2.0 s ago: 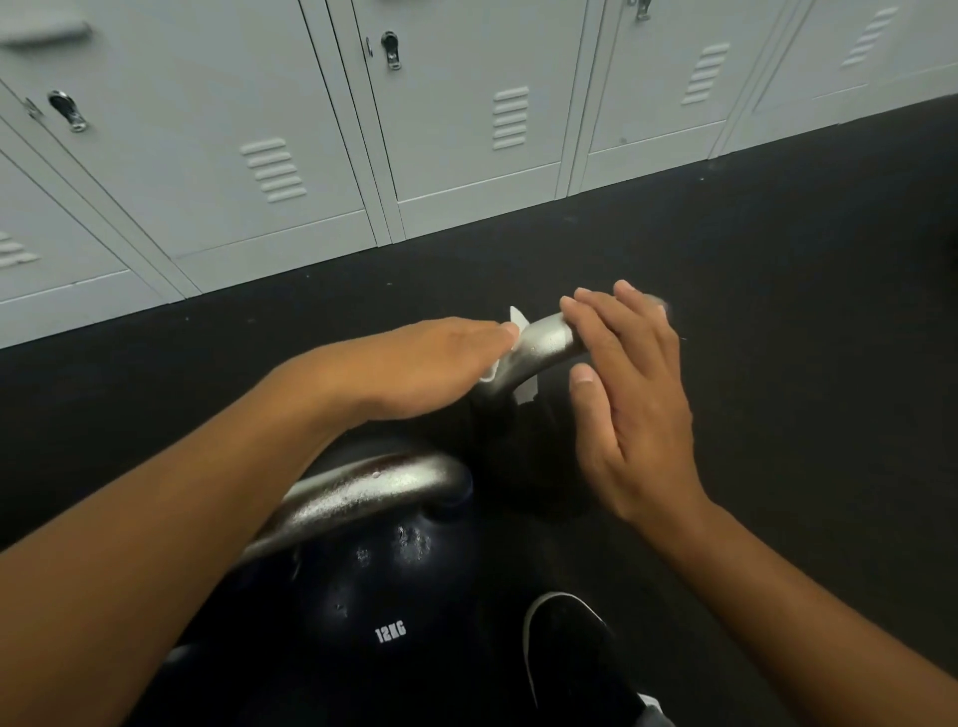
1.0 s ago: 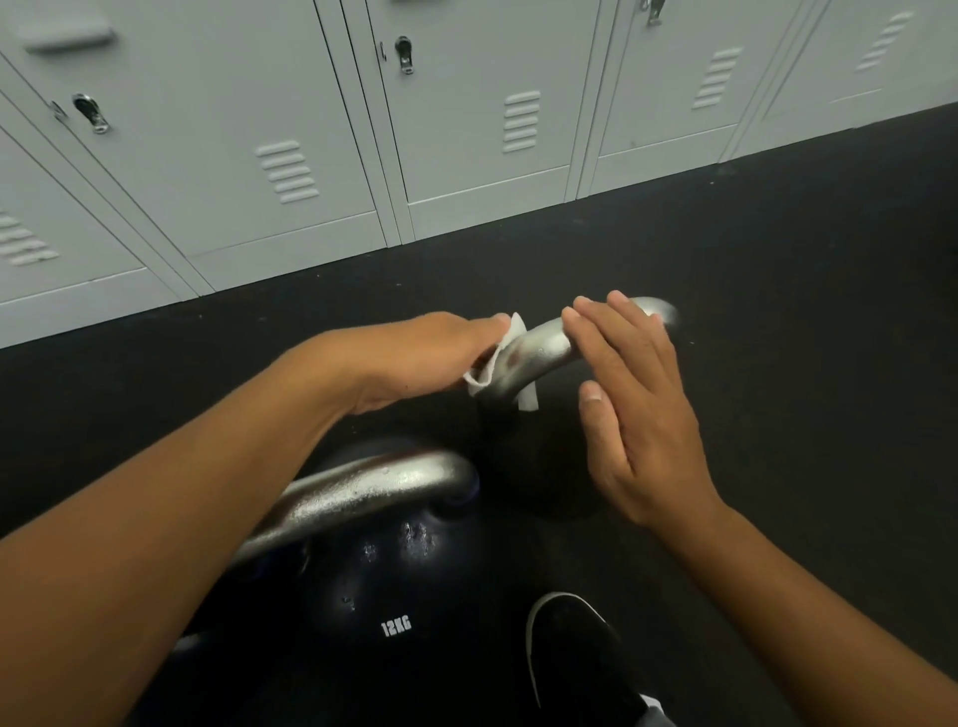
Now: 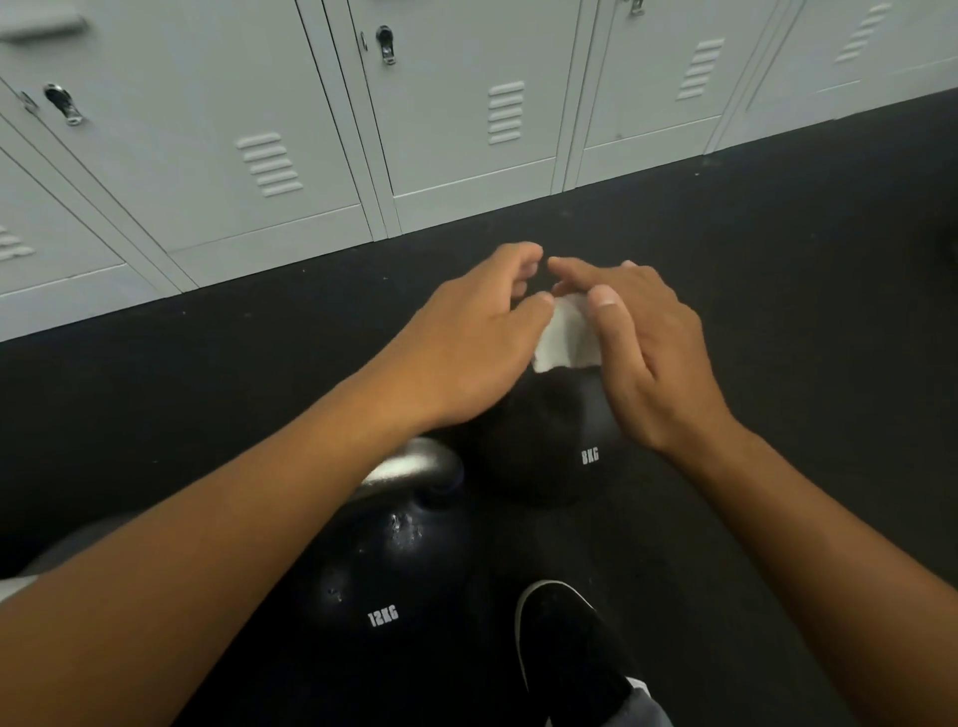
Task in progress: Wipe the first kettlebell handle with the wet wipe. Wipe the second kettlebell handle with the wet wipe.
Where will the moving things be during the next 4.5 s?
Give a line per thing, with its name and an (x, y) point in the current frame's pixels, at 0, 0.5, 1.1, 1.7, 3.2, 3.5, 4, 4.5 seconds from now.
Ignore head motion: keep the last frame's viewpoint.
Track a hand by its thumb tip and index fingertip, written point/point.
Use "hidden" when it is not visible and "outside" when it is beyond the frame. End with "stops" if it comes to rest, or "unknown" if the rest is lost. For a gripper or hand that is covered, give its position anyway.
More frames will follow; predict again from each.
white wet wipe: (567, 333) (589, 312) (608, 292) (677, 296) (653, 293) (569, 326) (529, 303) (316, 322)
left hand: (542, 293)/(544, 246) (551, 352)/(561, 314) (552, 361)/(560, 269) (550, 366)/(562, 265) (551, 367)/(560, 264) (542, 359)/(556, 270) (494, 328)/(520, 247) (316, 351)/(308, 325)
right hand: (613, 285)/(557, 262) (633, 255)/(585, 299) (643, 252)/(583, 301) (690, 281)/(641, 296) (661, 296)/(619, 289) (548, 356)/(570, 288) (554, 309)/(497, 298) (238, 382)/(257, 388)

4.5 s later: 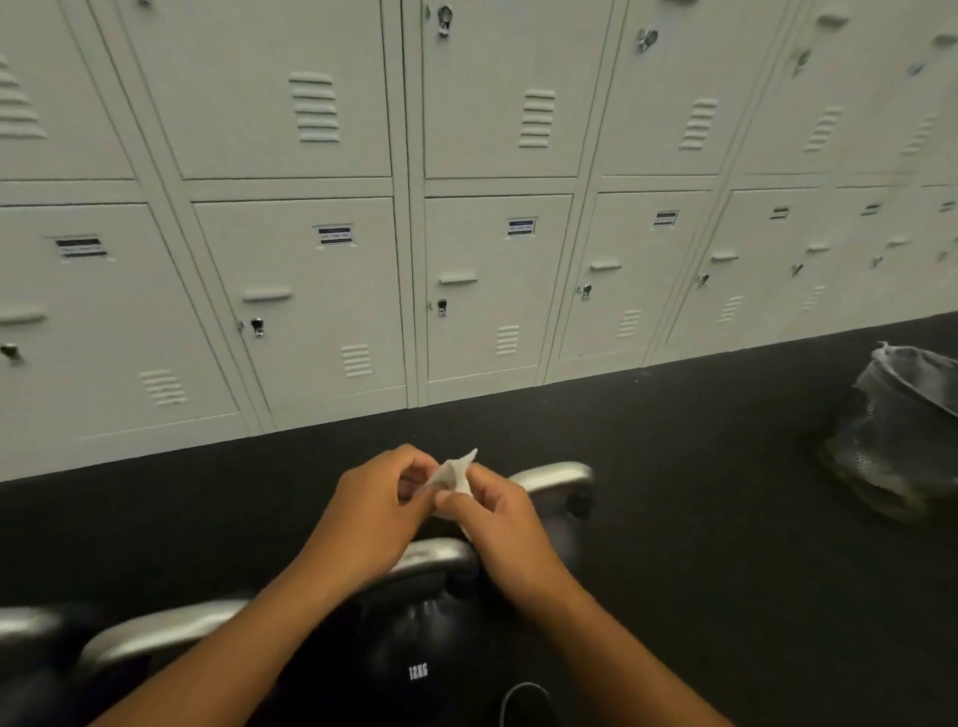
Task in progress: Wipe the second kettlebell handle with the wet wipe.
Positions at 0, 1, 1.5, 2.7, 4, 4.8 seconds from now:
white wet wipe: (454, 475) (468, 531) (460, 551) (470, 570) (479, 579) (466, 579)
left hand: (449, 485)/(448, 476) (407, 588)/(413, 552) (392, 609)/(396, 560) (392, 620)/(394, 560) (390, 612)/(394, 556) (387, 612)/(391, 556)
right hand: (439, 492)/(427, 497) (471, 538)/(461, 508) (448, 582)/(458, 525) (470, 576)/(455, 536) (483, 574)/(459, 550) (476, 578)/(464, 540)

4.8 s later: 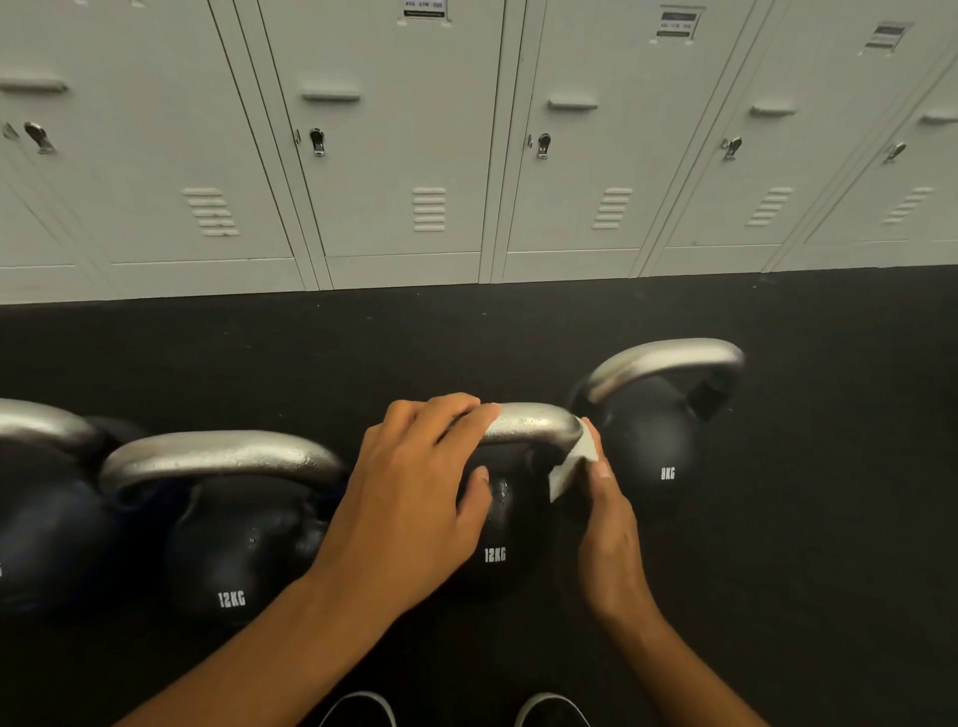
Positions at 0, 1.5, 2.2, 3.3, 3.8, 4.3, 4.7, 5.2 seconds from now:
white wet wipe: (575, 457) (561, 433) (543, 437) (522, 429) (519, 429) (515, 426) (511, 435) (500, 438)
left hand: (477, 478)/(487, 411) (475, 479)/(485, 410) (461, 493)/(461, 419) (454, 495)/(460, 420) stops
right hand: (596, 456)/(571, 413) (591, 431)/(558, 392) (557, 474)/(564, 407) (538, 443)/(535, 391) (536, 445)/(536, 388) (527, 436)/(523, 387) (533, 444)/(518, 395) (519, 437)/(505, 391)

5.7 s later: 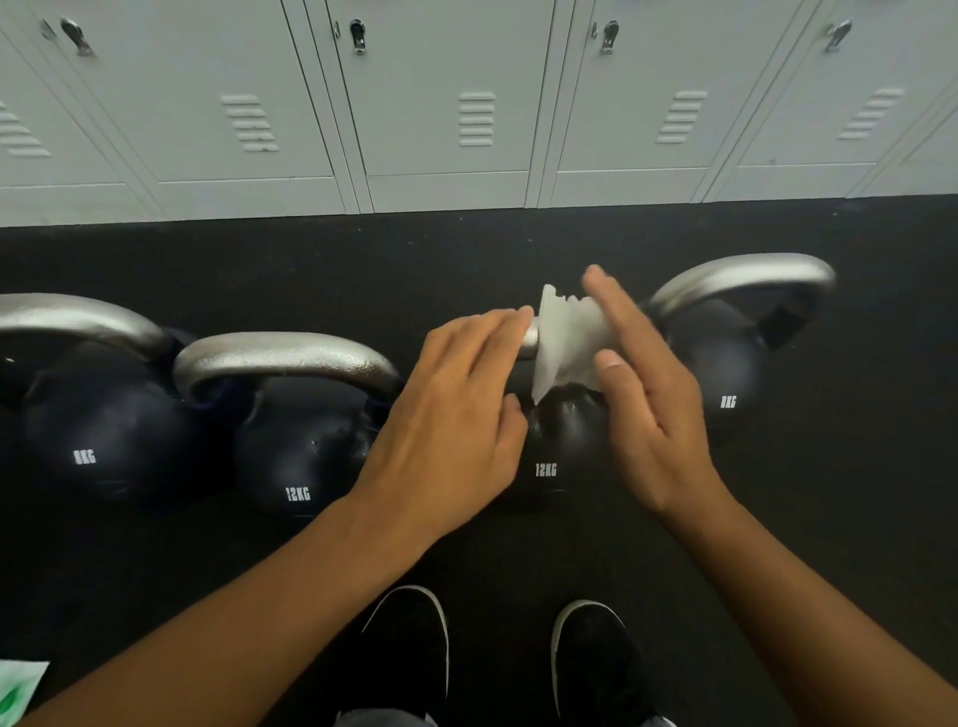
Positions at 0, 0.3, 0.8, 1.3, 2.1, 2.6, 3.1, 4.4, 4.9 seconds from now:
white wet wipe: (570, 340) (600, 338) (557, 320) (566, 333) (540, 322) (527, 320) (510, 328) stops
left hand: (506, 398)/(514, 313) (568, 392)/(579, 299) (564, 399)/(572, 304) (566, 408)/(559, 296) (576, 424)/(543, 313) (581, 424)/(547, 319) (555, 436)/(512, 325) (526, 362)/(493, 299) (518, 367)/(493, 299)
right hand: (605, 355)/(592, 282) (640, 357)/(616, 302) (618, 361)/(601, 307) (622, 358)/(601, 307) (608, 353)/(579, 307) (604, 353)/(574, 303) (609, 353)/(578, 309) (602, 358)/(564, 312) (598, 362)/(563, 312)

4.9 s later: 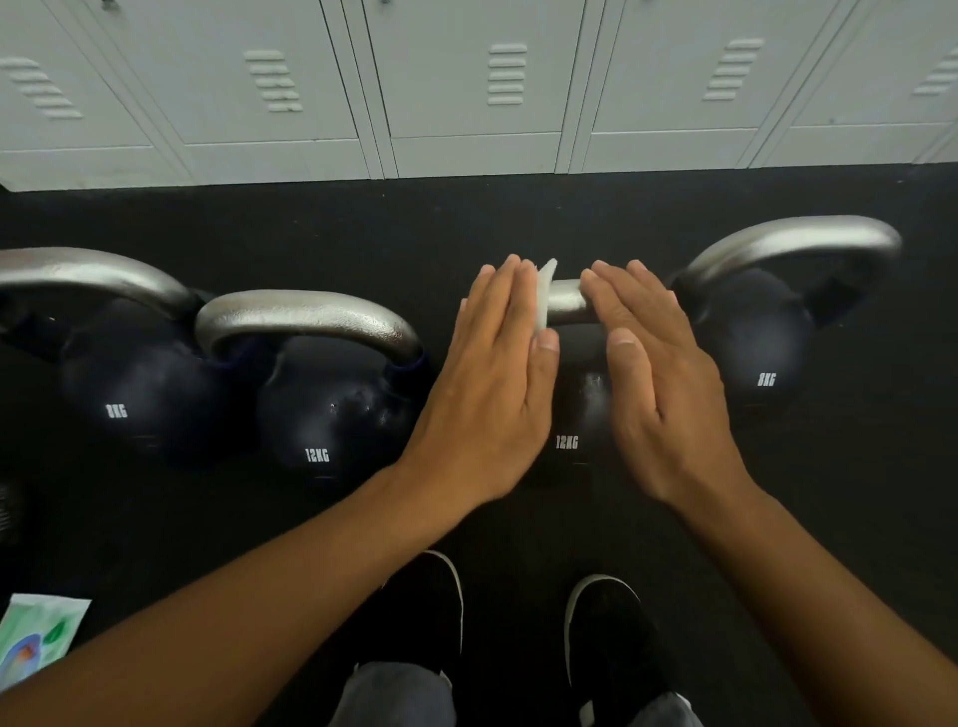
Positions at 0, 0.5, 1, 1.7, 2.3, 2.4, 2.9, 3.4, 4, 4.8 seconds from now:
white wet wipe: (542, 294) (534, 293) (498, 305) (490, 325) (500, 316) (507, 297) (488, 336) (489, 355) (481, 347) (483, 379)
left hand: (541, 332)/(518, 260) (531, 333)/(509, 263) (500, 350)/(478, 285) (497, 363)/(468, 298) (511, 376)/(484, 305) (510, 355)/(486, 290) (504, 386)/(466, 317) (486, 379)/(459, 323) (473, 363)/(461, 316) (474, 354)/(456, 324)
right hand: (628, 328)/(592, 276) (626, 327)/(594, 275) (577, 327)/(550, 277) (569, 330)/(547, 274) (567, 333)/(548, 275) (567, 331)/(548, 275) (567, 335)/(548, 276) stops

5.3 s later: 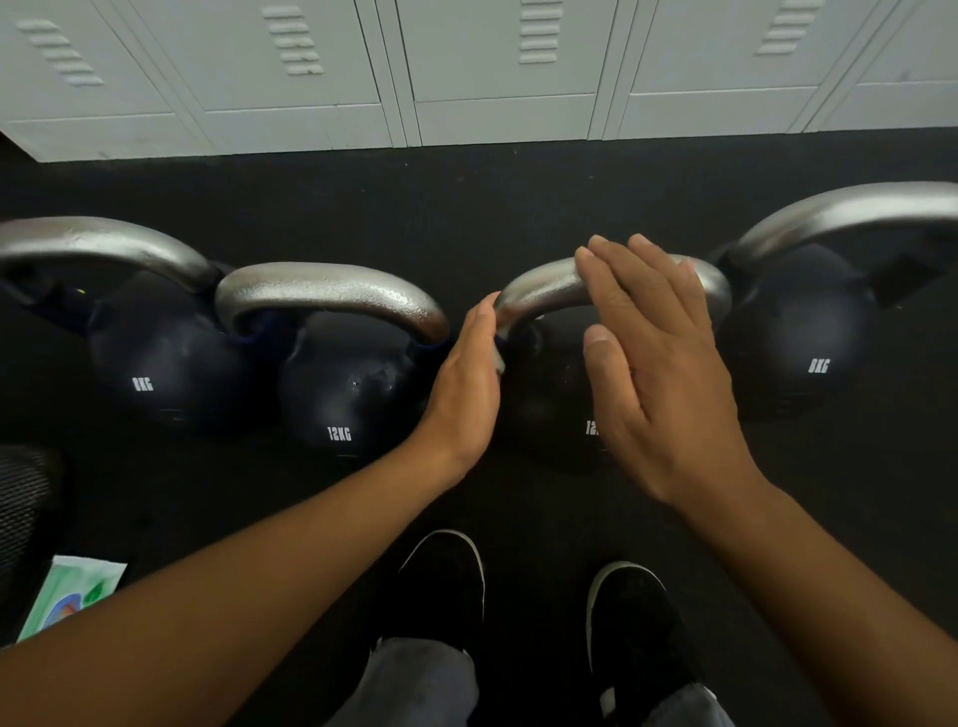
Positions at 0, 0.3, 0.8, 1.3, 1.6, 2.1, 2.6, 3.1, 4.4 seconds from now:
white wet wipe: (498, 357) (515, 357) (516, 333) (520, 337) (524, 333) (535, 330) (536, 327) (545, 324) (596, 300)
left hand: (491, 302)/(519, 294) (486, 327)/(520, 310) (481, 335)/(495, 304) (488, 307)/(498, 276) (490, 306)/(499, 275) (504, 309)/(512, 266) (505, 309)/(511, 262) (505, 313)/(510, 266) (561, 325)/(548, 255)
right hand: (604, 326)/(591, 251) (584, 358)/(582, 288) (520, 399)/(502, 330) (531, 383)/(493, 310) (545, 367)/(498, 318) (552, 380)/(509, 305) (549, 377)/(500, 308) (583, 353)/(515, 308) (659, 290)/(570, 268)

